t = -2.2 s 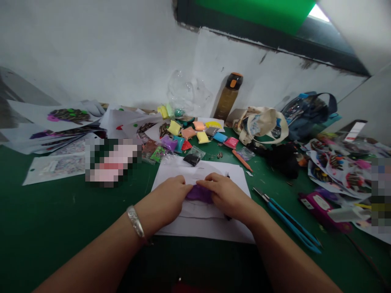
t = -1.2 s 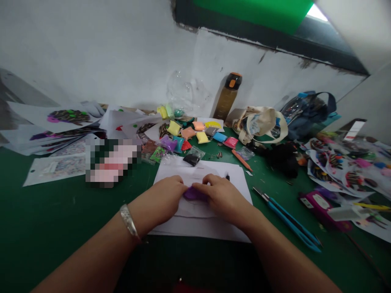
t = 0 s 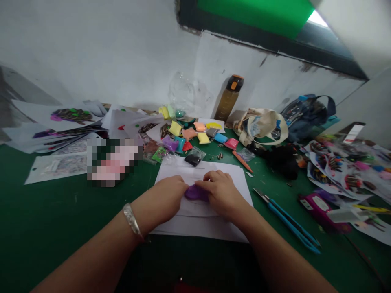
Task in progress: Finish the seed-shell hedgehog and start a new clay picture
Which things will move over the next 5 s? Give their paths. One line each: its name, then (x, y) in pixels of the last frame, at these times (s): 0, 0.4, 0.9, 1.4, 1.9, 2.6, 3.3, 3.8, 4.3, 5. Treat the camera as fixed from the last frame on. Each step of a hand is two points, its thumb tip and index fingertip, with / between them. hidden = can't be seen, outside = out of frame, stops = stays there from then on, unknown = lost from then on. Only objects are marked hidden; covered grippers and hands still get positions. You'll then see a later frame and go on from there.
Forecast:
right hand: (210, 189)/(194, 185) (215, 188)/(198, 180) (218, 188)/(200, 182) (227, 187)/(208, 186) (226, 189)/(208, 188) (217, 200)/(196, 199) (216, 203)/(197, 200) (208, 208)/(195, 208) (222, 205)/(204, 199) (222, 206)/(207, 199)

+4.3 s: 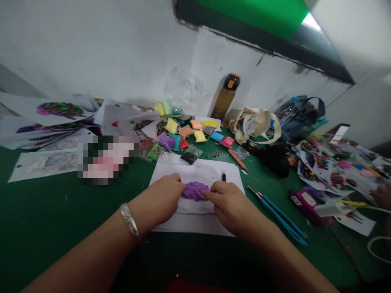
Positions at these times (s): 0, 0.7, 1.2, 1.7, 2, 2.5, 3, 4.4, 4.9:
right hand: (217, 202)/(200, 196) (218, 203)/(202, 196) (219, 203)/(206, 201) (220, 205)/(209, 206) (220, 203)/(208, 203) (219, 203)/(207, 199) (221, 199)/(209, 196) (221, 193)/(208, 186) (222, 193)/(209, 189)

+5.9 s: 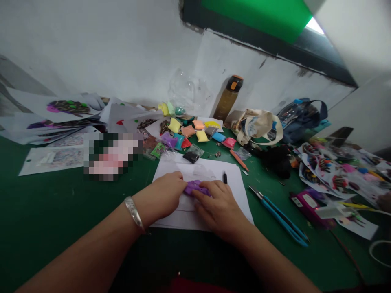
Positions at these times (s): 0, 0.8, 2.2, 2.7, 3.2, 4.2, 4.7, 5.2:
left hand: (179, 190)/(186, 194) (180, 188)/(187, 192) (178, 186)/(188, 190) (180, 188)/(190, 190) (182, 186)/(196, 186) (195, 191)/(194, 187) stops
right hand: (199, 205)/(191, 192) (189, 209)/(183, 194) (196, 190)/(191, 181) (196, 191)/(191, 184) (210, 187)/(196, 179) (203, 195)/(199, 183) (200, 191)/(196, 181) (205, 197)/(192, 195)

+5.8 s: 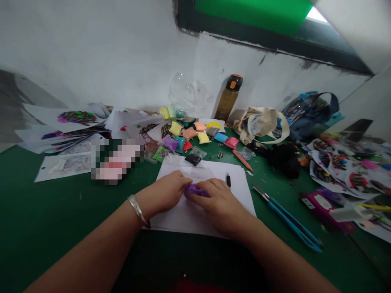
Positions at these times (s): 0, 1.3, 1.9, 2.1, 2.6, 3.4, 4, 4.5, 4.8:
right hand: (203, 201)/(188, 195) (220, 204)/(198, 202) (222, 205)/(201, 202) (227, 204)/(203, 197) (224, 205)/(203, 200) (218, 204)/(197, 200) (222, 203)/(204, 202) (230, 201)/(209, 200) (229, 204)/(207, 204)

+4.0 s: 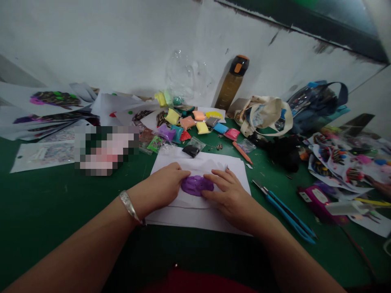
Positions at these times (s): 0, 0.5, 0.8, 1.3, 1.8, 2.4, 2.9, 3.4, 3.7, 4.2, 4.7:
right hand: (220, 197)/(201, 196) (228, 196)/(206, 194) (227, 199)/(204, 198) (223, 197)/(201, 196) (228, 197)/(206, 197) (221, 193)/(206, 185) (210, 197)/(205, 180) (210, 195)/(205, 180) (208, 193)/(205, 180) (211, 191)/(207, 181) (210, 190)/(206, 178)

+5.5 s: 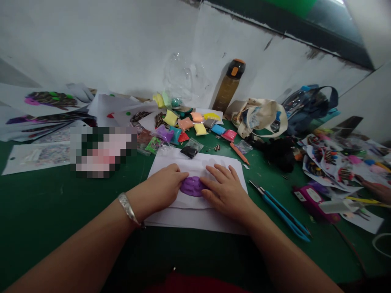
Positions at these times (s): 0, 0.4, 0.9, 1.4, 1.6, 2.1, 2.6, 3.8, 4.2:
right hand: (204, 191)/(200, 181) (203, 189)/(199, 178) (201, 190)/(196, 177) (198, 190)/(194, 177) (195, 192)/(192, 177) (200, 189)/(197, 178) (208, 186)/(202, 173) (205, 187)/(200, 175) (212, 188)/(206, 176)

